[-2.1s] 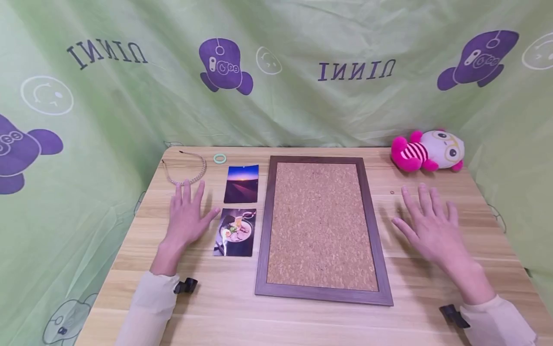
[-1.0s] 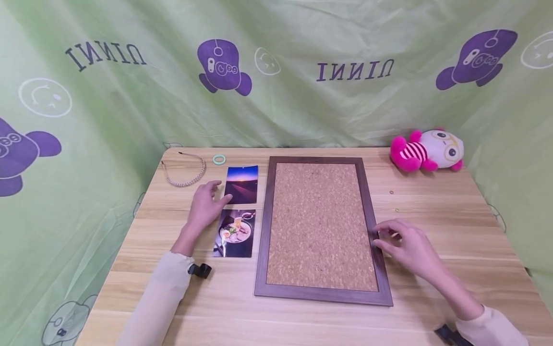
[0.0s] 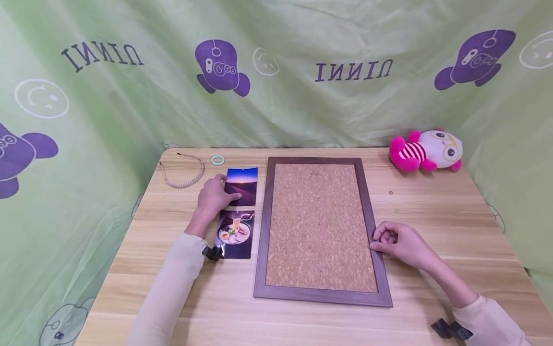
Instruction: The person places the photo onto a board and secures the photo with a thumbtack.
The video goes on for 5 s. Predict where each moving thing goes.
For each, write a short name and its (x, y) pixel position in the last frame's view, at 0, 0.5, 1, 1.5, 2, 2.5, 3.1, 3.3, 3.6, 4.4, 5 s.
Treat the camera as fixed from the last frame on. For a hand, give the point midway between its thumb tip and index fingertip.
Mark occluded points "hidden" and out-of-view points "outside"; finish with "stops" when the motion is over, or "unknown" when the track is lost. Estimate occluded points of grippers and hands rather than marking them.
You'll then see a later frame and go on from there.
sunset landscape photo: (241, 186) (241, 186) (236, 176) (249, 168) (279, 177) (296, 185) (307, 191) stops
left hand: (231, 187) (224, 183) (218, 175) (230, 172) (261, 180) (280, 186) (292, 191) (294, 191) (296, 190) (302, 200) (301, 203)

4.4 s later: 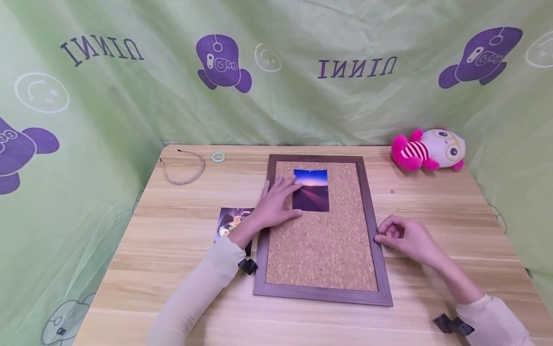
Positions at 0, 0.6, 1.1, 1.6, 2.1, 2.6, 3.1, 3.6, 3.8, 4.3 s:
yellow-green thumbtack: (397, 210) (397, 210) (397, 208) (395, 208) (371, 193) (342, 176) (326, 169) (315, 170) (312, 170) (310, 172)
right hand: (381, 238) (403, 212) (401, 212) (398, 211) (375, 194) (346, 178) (328, 168) (315, 169) stops

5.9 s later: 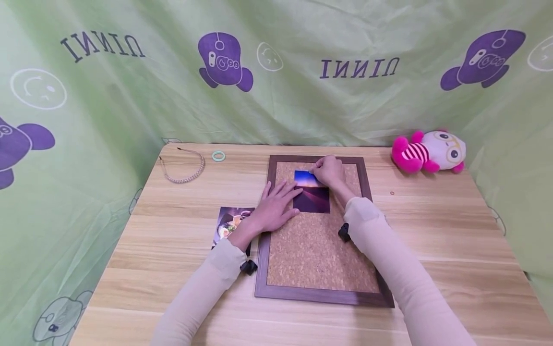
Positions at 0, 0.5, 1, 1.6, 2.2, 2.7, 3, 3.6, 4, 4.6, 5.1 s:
ramen bowl photo: (233, 231) (233, 231) (233, 231) (233, 231) (233, 231) (233, 231) (233, 231) (234, 230) (232, 232) (231, 229) (258, 226)
right hand: (312, 171) (313, 170) (317, 169) (326, 178) (357, 209) (385, 233) (384, 245) (383, 251) stops

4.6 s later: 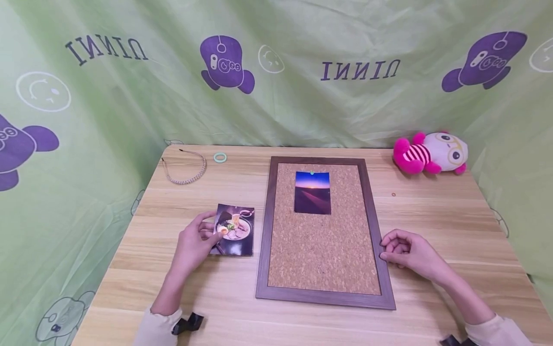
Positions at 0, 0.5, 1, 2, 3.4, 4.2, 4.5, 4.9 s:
ramen bowl photo: (232, 230) (259, 227) (288, 236) (315, 245) stops
left hand: (217, 226) (243, 227) (274, 236) (304, 247) (306, 254) stops

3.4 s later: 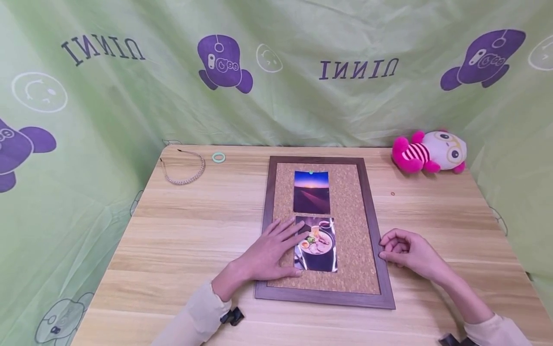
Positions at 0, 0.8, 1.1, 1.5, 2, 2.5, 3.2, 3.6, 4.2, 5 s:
orange thumbtack: (392, 193) (392, 193) (392, 193) (392, 193) (392, 195) (392, 196) (383, 196) (372, 195) (346, 201) (321, 213)
right hand: (383, 251) (396, 205) (394, 198) (396, 196) (396, 196) (396, 198) (388, 197) (378, 195) (350, 202) (322, 214)

